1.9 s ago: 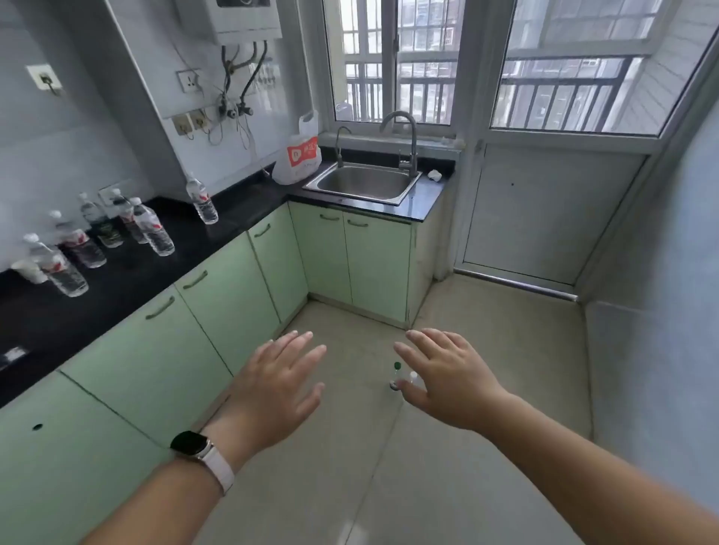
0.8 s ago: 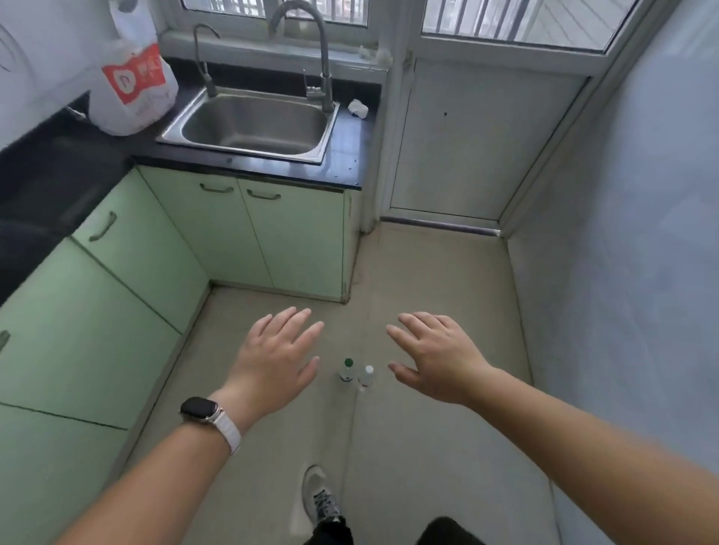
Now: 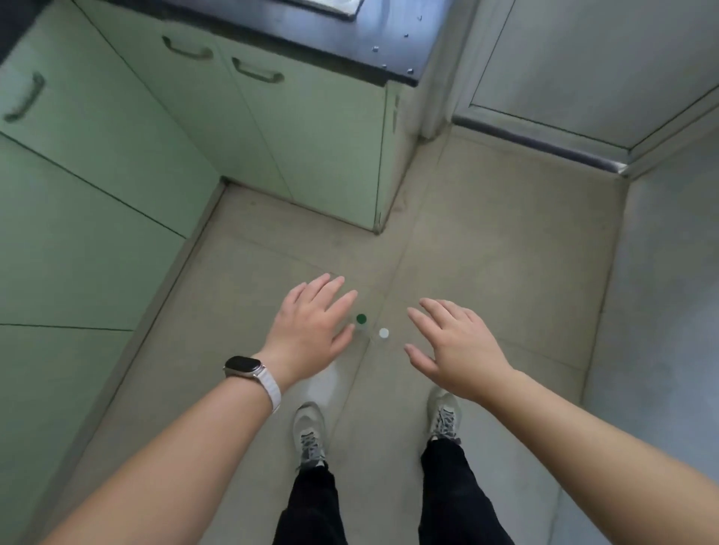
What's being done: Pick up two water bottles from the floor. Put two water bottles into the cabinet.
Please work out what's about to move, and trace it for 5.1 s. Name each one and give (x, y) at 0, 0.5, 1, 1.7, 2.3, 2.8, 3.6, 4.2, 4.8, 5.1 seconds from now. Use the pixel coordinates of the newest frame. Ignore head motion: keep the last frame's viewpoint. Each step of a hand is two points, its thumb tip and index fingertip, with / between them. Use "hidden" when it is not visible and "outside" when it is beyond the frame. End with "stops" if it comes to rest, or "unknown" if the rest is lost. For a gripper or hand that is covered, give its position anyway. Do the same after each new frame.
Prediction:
green-capped water bottle: (361, 323) (361, 323) (361, 323) (360, 319) (349, 306) (307, 326) outside outside hidden hidden
white-capped water bottle with red label: (382, 336) (382, 336) (382, 336) (382, 331) (385, 314) (375, 311) outside outside outside hidden
left hand: (346, 327)/(344, 302) (358, 323)/(352, 313) (360, 332)/(349, 314) (369, 327)/(360, 312) (359, 316)/(349, 298) (325, 340)/(302, 306) outside unknown
right hand: (409, 346)/(417, 320) (391, 333)/(396, 315) (381, 345)/(394, 323) (376, 341)/(385, 322) (376, 326)/(388, 299) (363, 331)/(379, 287) outside outside unknown

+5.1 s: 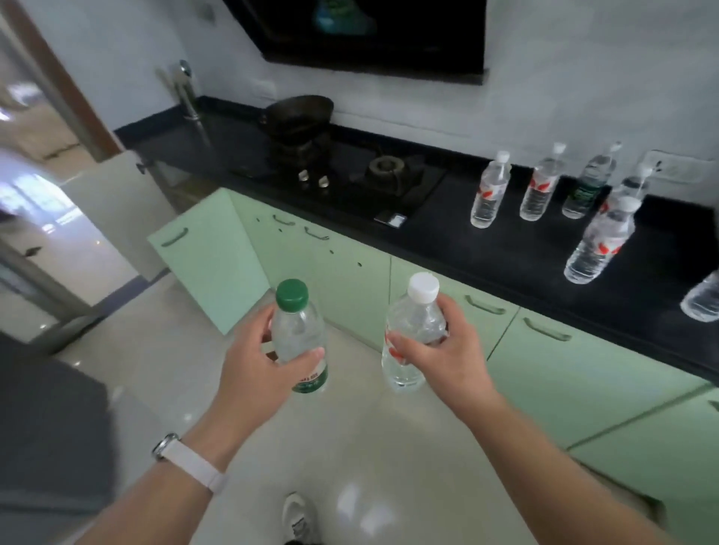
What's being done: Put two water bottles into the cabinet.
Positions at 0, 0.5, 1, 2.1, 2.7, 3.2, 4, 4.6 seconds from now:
green-capped water bottle: (300, 337) (150, 281) (103, 263) (36, 204) outside outside (82, 134) (112, 138)
white-capped water bottle with red label: (412, 333) (233, 269) (163, 240) (90, 180) (3, 173) (31, 161) (105, 128) (121, 138)
left hand: (323, 355)/(307, 313) (169, 289)/(152, 260) (121, 268)/(97, 247) (54, 207)/(26, 192) outside (1, 174)/outside (88, 138)/(86, 127) (111, 144)/(115, 133)
right hand: (389, 339)/(416, 297) (218, 277)/(233, 247) (153, 247)/(159, 225) (77, 184)/(83, 170) outside (24, 162)/(30, 153) (99, 130)/(108, 120) (116, 136)/(132, 134)

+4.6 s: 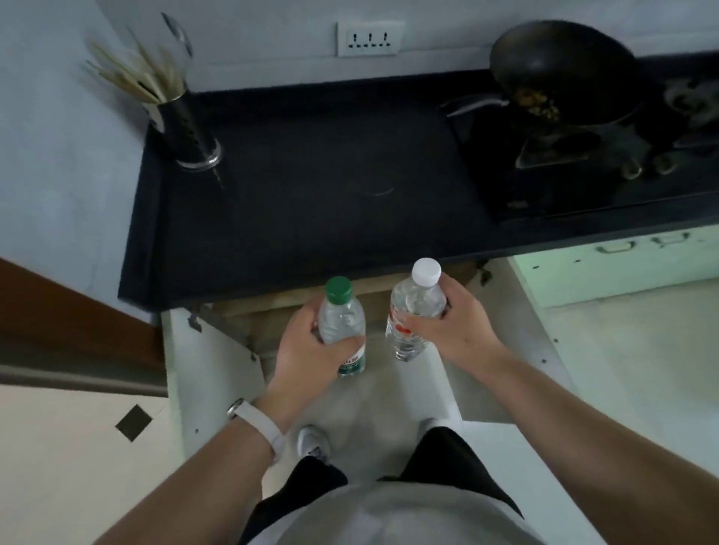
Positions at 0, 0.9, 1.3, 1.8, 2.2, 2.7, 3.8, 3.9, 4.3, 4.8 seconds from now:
green-capped water bottle: (343, 327) (367, 329) (359, 325) (344, 297) (335, 279) (336, 273) (312, 253) (309, 250) (306, 244) (310, 253)
white-capped water bottle with red label: (415, 310) (404, 334) (390, 324) (381, 287) (378, 267) (375, 265) (356, 246) (352, 241) (346, 234) (349, 240)
left hand: (362, 341)/(341, 311) (376, 338)/(364, 313) (365, 324)/(359, 306) (347, 288)/(334, 274) (341, 266)/(326, 254) (342, 264)/(325, 251) (321, 258)/(304, 243) (318, 254)/(302, 240) (316, 252)/(298, 237) (320, 264)/(303, 246)
right hand: (397, 317)/(415, 282) (397, 338)/(407, 319) (387, 323)/(392, 309) (380, 279)/(387, 268) (375, 255)/(383, 244) (368, 256)/(378, 244) (349, 255)/(361, 240) (344, 250)/(356, 233) (339, 246)/(347, 231) (347, 255)/(356, 237)

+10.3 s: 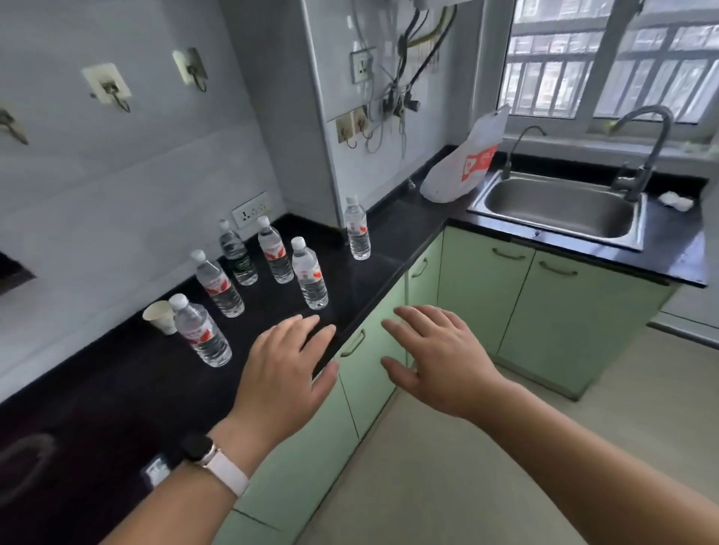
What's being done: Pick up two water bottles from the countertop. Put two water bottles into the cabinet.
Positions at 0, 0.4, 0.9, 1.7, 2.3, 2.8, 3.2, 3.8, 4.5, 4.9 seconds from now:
white-capped water bottle with red label: (202, 331) (202, 331) (202, 331) (200, 330) (208, 324) (247, 309) (239, 313) (171, 457) outside hidden
white-capped water bottle with red label: (310, 274) (310, 274) (310, 274) (309, 274) (308, 278) (307, 282) (295, 284) (228, 366) outside outside
left hand: (330, 359)/(324, 332) (296, 337)/(286, 316) (246, 316)/(236, 310) (216, 334)/(191, 335) (225, 317)/(198, 318) (262, 301)/(237, 302) (256, 306)/(230, 303) (196, 435)/(153, 460) outside unknown
right hand: (386, 361)/(389, 326) (356, 322)/(355, 297) (309, 287)/(312, 272) (303, 281)/(312, 258) (302, 283)/(305, 259) (312, 285)/(297, 263) (300, 287)/(286, 269) (241, 377)/(212, 354) outside outside

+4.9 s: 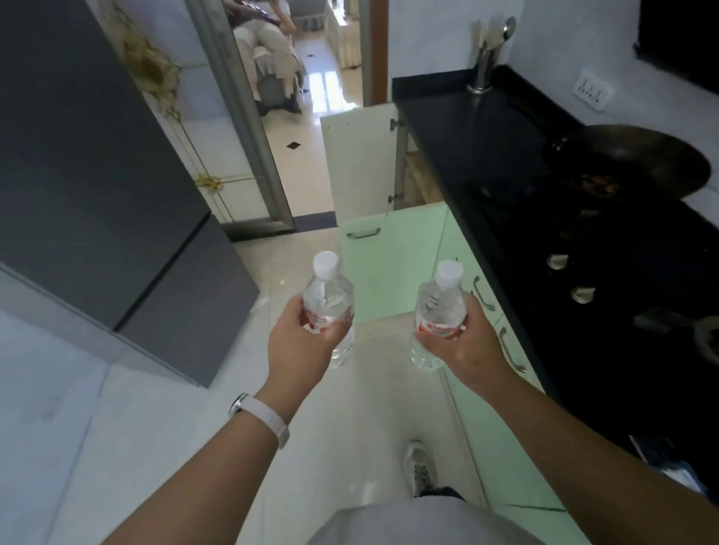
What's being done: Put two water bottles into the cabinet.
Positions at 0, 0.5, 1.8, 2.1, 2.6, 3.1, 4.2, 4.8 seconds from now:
white-capped water bottle with red label: (330, 309) (332, 239) (203, 148) (231, 119) (289, 88) (335, 88) (363, 84) (377, 107)
white-capped water bottle with red label: (438, 316) (419, 223) (266, 140) (285, 119) (334, 96) (368, 97) (368, 95) (384, 123)
left hand: (350, 316)/(328, 302) (348, 248)/(326, 238) (220, 155)/(209, 152) (244, 129)/(234, 122) (298, 99)/(292, 91) (338, 98)/(338, 90) (361, 95)/(371, 90) (375, 121)/(383, 116)
right hand: (415, 337)/(437, 303) (400, 249)/(415, 216) (263, 159)/(273, 138) (276, 135)/(290, 125) (325, 109)/(340, 102) (358, 107)/(378, 102) (361, 104)/(380, 103) (377, 130)/(394, 132)

